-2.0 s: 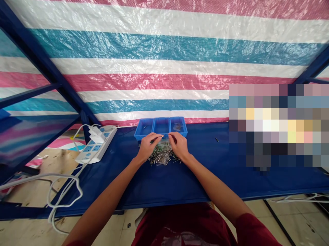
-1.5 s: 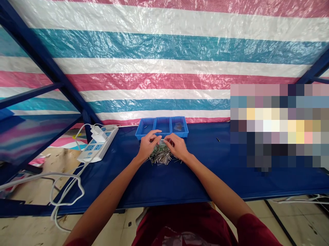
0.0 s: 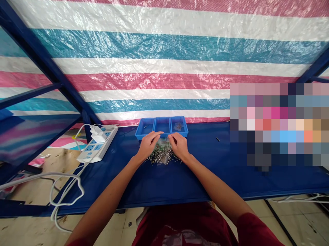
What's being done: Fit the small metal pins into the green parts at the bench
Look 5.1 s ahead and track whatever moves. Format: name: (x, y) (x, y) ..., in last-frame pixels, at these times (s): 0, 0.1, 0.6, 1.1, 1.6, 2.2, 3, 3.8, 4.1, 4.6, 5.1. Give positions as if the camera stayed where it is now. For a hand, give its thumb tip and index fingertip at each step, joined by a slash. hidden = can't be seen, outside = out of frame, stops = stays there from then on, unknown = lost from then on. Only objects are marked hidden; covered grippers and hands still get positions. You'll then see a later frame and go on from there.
small metal pin: (162, 135) (163, 136) (163, 138) (163, 136) (146, 127) hidden hidden hidden hidden hidden hidden
left hand: (160, 136)/(163, 135) (162, 138)/(164, 135) (162, 137)/(162, 134) (161, 136)/(161, 135) (147, 128)/(149, 125) (155, 140)/(157, 138) (163, 139)/(163, 138) (163, 139)/(164, 139) (162, 137)/(161, 136) (161, 136)/(164, 134) (163, 138)/(161, 135)
right hand: (169, 136)/(167, 139) (169, 136)/(167, 137) (165, 140)/(163, 141) (166, 138)/(165, 140) (168, 137)/(166, 140) (169, 136)/(167, 140) (166, 138)/(165, 141) (166, 138)/(166, 139) (170, 137)/(163, 132) (170, 135)/(168, 136) (171, 137)/(164, 132)

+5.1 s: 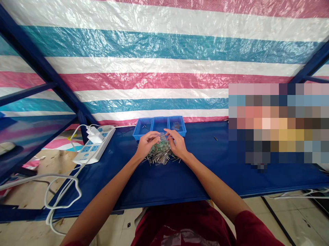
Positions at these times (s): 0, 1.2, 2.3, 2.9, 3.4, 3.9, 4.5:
small clear plastic bag: (163, 137) (163, 136) (176, 128) stops
left hand: (160, 139)/(159, 135) (161, 139)/(160, 135) (153, 135)/(156, 134) (159, 144)/(160, 144) (160, 151)/(160, 152) (159, 150)/(159, 152) (160, 149)/(162, 150)
right hand: (169, 137)/(162, 132) (167, 137)/(164, 135) (175, 129)/(174, 130) (172, 144)/(171, 143) (171, 150)/(170, 148) (168, 148)/(169, 147) (167, 142)/(168, 143)

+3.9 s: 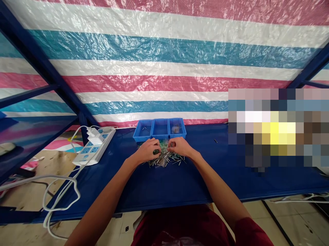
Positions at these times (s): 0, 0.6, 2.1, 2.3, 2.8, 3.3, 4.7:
left hand: (159, 152)/(159, 154) (160, 150)/(162, 152) (159, 139)/(158, 146) (159, 139)/(159, 141) (158, 138)/(158, 142) (160, 140)/(159, 138) (157, 138)/(159, 134)
right hand: (168, 150)/(169, 149) (167, 144)/(169, 145) (165, 141)/(163, 139) (166, 140)/(164, 141) (164, 141)/(163, 140) (167, 139)/(164, 140) (168, 139)/(164, 139)

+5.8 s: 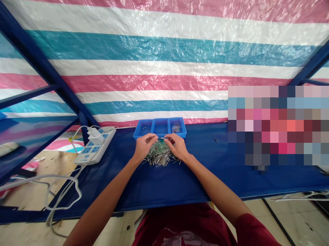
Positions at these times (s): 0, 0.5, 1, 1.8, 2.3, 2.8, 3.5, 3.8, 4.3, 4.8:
left hand: (158, 138)/(158, 139) (157, 138)/(157, 141) (158, 137)/(159, 137) (156, 135)/(156, 133) (152, 135)/(152, 131) (160, 144)/(159, 140) (159, 139)/(157, 138) (161, 140)/(159, 135) (162, 140)/(162, 141) (160, 139)/(161, 136)

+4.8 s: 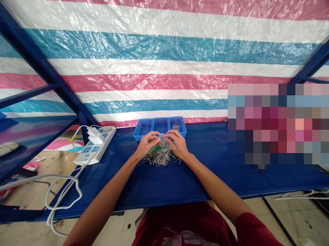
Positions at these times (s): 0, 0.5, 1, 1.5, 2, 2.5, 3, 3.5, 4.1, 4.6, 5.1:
small clear plastic bag: (162, 137) (162, 138) (163, 137) (163, 137) (163, 137) (162, 138) (177, 124) (175, 128) stops
left hand: (160, 138)/(161, 135) (161, 139)/(159, 133) (162, 140)/(161, 135) (162, 140)/(161, 136) (161, 139)/(161, 138) (159, 138)/(159, 137) (153, 132)/(154, 133) (155, 135)/(156, 136) (156, 135)/(157, 137) (160, 145)/(159, 142) (160, 149)/(159, 146)
right hand: (167, 138)/(163, 137) (169, 138)/(162, 136) (169, 137)/(163, 135) (167, 138)/(164, 136) (166, 138)/(164, 137) (165, 141)/(161, 138) (176, 128)/(175, 132) (184, 128)/(181, 129) (189, 116)/(189, 117) (172, 134)/(173, 135) (171, 146)/(171, 143)

